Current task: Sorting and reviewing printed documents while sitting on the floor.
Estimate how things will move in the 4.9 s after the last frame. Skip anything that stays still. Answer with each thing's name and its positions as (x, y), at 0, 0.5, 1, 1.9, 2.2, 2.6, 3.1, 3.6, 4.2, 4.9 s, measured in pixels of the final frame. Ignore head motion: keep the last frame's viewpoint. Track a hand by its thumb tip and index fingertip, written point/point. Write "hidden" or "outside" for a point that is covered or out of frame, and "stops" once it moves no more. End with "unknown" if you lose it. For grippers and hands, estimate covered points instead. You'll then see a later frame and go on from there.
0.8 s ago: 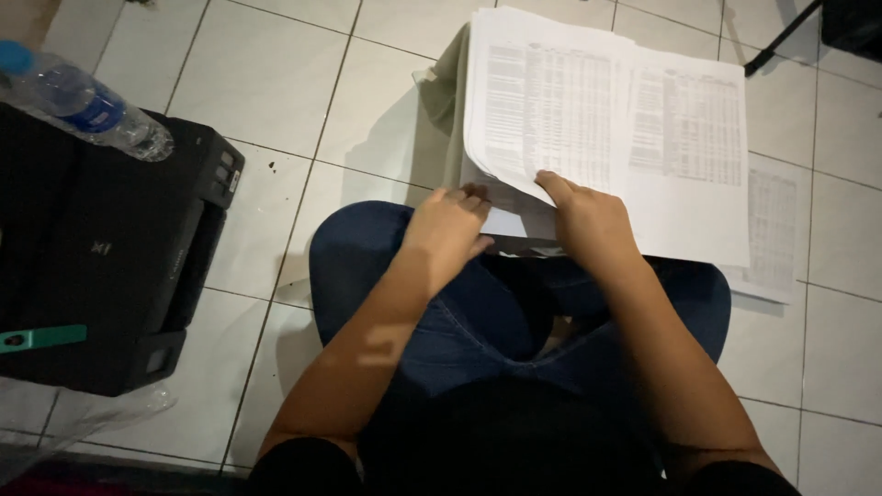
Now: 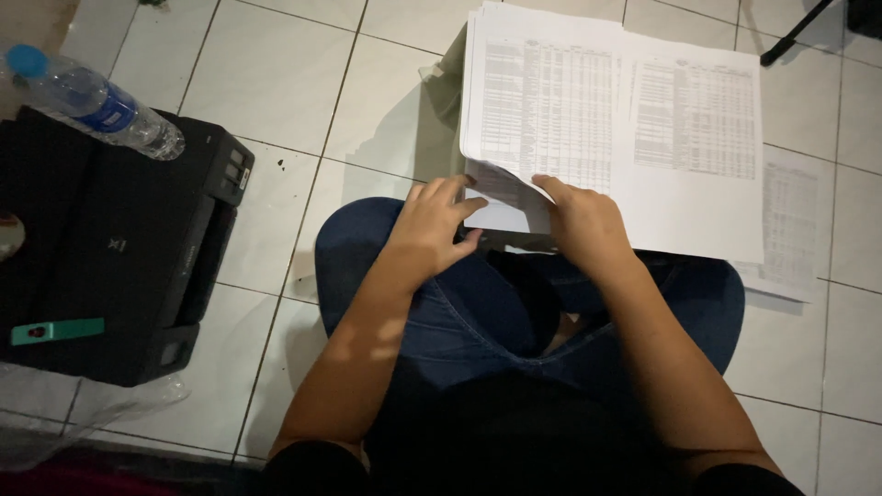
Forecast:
bunch of printed sheets: (543, 110) (544, 111) (543, 110) (545, 121) (546, 120) (557, 123) (563, 123) (563, 108) (755, 127) (707, 150)
left hand: (478, 234)/(482, 204) (474, 237)/(483, 198) (473, 234)/(479, 189) (484, 211)/(477, 190) (476, 201)/(485, 192) (512, 217)/(498, 187) (499, 199)/(459, 137) (518, 175)/(472, 119) (660, 261)/(655, 238) (643, 252)/(634, 262)
right hand: (559, 207)/(538, 186) (553, 201)/(538, 188) (550, 200)/(538, 186) (541, 221)/(533, 195) (546, 210)/(538, 190) (549, 206)/(545, 192) (550, 208)/(543, 189) (559, 210)/(551, 196) (752, 208)/(743, 193) (712, 267)/(695, 223)

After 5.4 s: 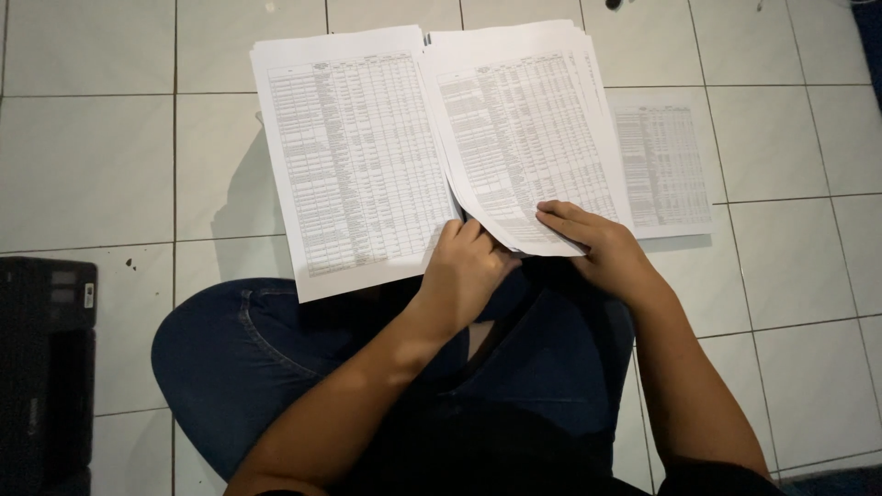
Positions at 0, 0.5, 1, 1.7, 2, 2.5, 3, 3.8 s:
bunch of printed sheets: (526, 138) (517, 137) (536, 126) (344, 166) (386, 126) (454, 44) (420, 151) (444, 134)
left hand: (514, 254)/(497, 256) (502, 250)/(499, 247) (356, 280)/(338, 261) (328, 264)/(329, 273) (269, 169)/(156, 120) (253, 133)/(243, 117) (261, 137)/(202, 101) (277, 138)/(267, 101)
right hand: (560, 251)/(536, 215) (572, 252)/(538, 220) (596, 182)/(609, 206) (361, 285)/(368, 247) (502, 202)/(479, 195) (570, 123)/(582, 90) (569, 154)/(582, 112) (556, 159)/(561, 128)

